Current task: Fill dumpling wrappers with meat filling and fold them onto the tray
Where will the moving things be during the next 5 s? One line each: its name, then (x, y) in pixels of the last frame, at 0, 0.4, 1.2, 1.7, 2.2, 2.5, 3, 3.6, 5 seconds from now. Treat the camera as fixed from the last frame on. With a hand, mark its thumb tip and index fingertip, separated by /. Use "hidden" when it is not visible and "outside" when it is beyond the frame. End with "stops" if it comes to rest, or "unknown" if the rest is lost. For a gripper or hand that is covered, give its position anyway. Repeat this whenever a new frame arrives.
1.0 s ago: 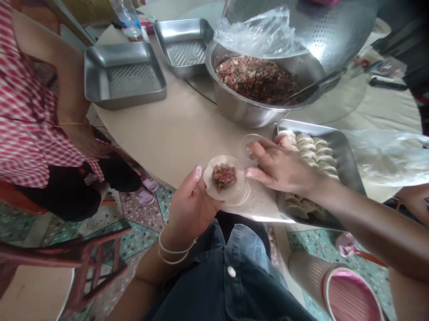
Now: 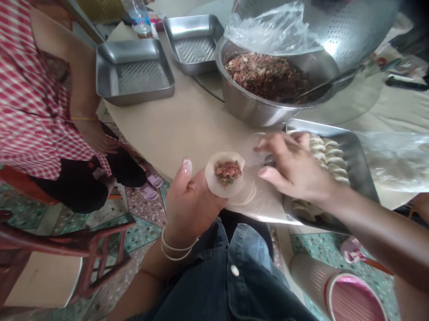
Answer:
round dumpling wrapper: (227, 174) (239, 175) (253, 187) (263, 198) (262, 204) (268, 193) (269, 184) (262, 192) (266, 199)
left hand: (189, 158)/(238, 156) (202, 159)/(254, 162) (219, 162)/(267, 164) (239, 172)/(279, 178) (249, 184)/(293, 187) (247, 175)/(278, 165) (243, 194)/(272, 164) (254, 191)/(269, 163) (269, 211)/(271, 187)
right hand: (259, 180)/(257, 151) (247, 276)/(238, 222) (284, 248)/(282, 234) (277, 221)/(270, 217) (266, 207)/(270, 190) (270, 207)/(268, 204) (272, 194)/(276, 190) (277, 194)/(276, 190) (268, 202)/(264, 181)

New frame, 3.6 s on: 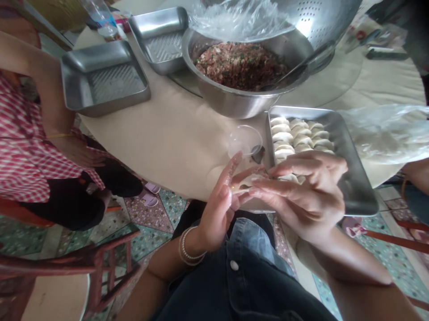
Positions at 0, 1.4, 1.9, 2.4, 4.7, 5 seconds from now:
round dumpling wrapper: (243, 188) (250, 194) (237, 190) (257, 187) (248, 200) (258, 218)
left hand: (232, 189)/(247, 157) (255, 205)/(256, 181) (247, 192)/(253, 179) (245, 193)/(249, 185) (239, 185)/(265, 181) (251, 190)/(292, 224)
right hand: (259, 188)/(256, 184) (250, 197)/(243, 176) (253, 218)/(242, 177) (238, 249)/(240, 178) unknown

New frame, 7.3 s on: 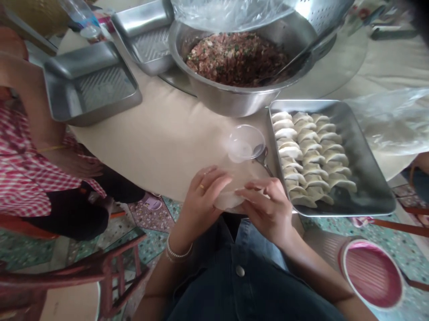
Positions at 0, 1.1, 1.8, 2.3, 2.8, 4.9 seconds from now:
round dumpling wrapper: (230, 194) (219, 182) (223, 189) (224, 188) (218, 179) (236, 183)
long metal spoon: (303, 53) (294, 32) (282, 40) (307, 31) (326, 19) hidden
left hand: (230, 197)/(233, 179) (203, 172)/(219, 167) (204, 178)/(223, 174) (203, 176)/(220, 172) (194, 168)/(209, 155) (210, 165)/(244, 156)
right hand: (244, 194)/(237, 191) (293, 16)/(296, 40) (287, 10)/(284, 44) outside/(327, 11) outside unknown

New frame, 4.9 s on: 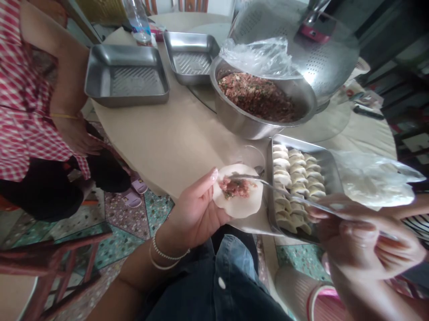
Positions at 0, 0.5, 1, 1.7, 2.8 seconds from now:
long metal spoon: hidden (281, 206) (344, 153) (295, 91) (286, 195)
left hand: (219, 170)/(249, 169) (214, 168)/(238, 161) (212, 168)/(242, 165) (217, 174)/(246, 173) (217, 169)/(247, 165)

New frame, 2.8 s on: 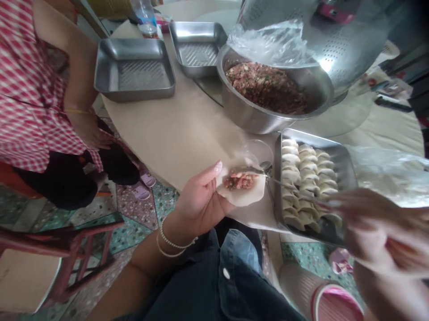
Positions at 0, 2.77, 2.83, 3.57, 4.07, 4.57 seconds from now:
round dumpling wrapper: (241, 184) (239, 179) (241, 179) (242, 186) (217, 182) (228, 176)
long metal spoon: (295, 191) hidden hidden (317, 101) (323, 99) (323, 99)
left hand: (223, 163)/(254, 160) (221, 164)/(249, 158) (222, 164)/(250, 158) (225, 170)/(253, 169) (198, 169)/(220, 165) (211, 161)/(236, 155)

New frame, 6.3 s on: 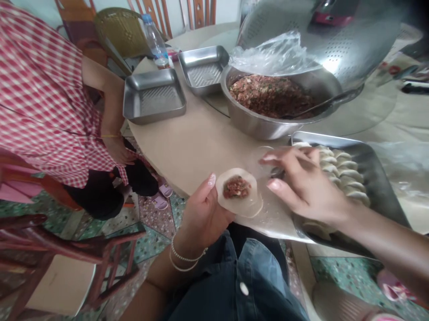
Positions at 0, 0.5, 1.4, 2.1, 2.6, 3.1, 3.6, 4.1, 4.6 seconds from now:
round dumpling wrapper: (237, 190) (241, 192) (240, 191) (241, 192) (256, 205) (265, 215) (269, 215) (269, 210) (269, 204)
left hand: (218, 173)/(250, 170) (217, 174)/(253, 170) (203, 169)/(251, 169) (209, 171)/(254, 173) (226, 180)/(272, 184) (237, 185)/(279, 186) (251, 203)/(283, 201) (241, 188)/(277, 181) (243, 196)/(279, 190)
right hand: (267, 186)/(263, 163) (266, 183)/(264, 164) (274, 274)/(259, 232) (281, 252)/(271, 219) (285, 251)/(284, 259) (289, 250)/(277, 256) (276, 222)/(275, 217) (276, 214)/(275, 210) (271, 207)/(278, 201)

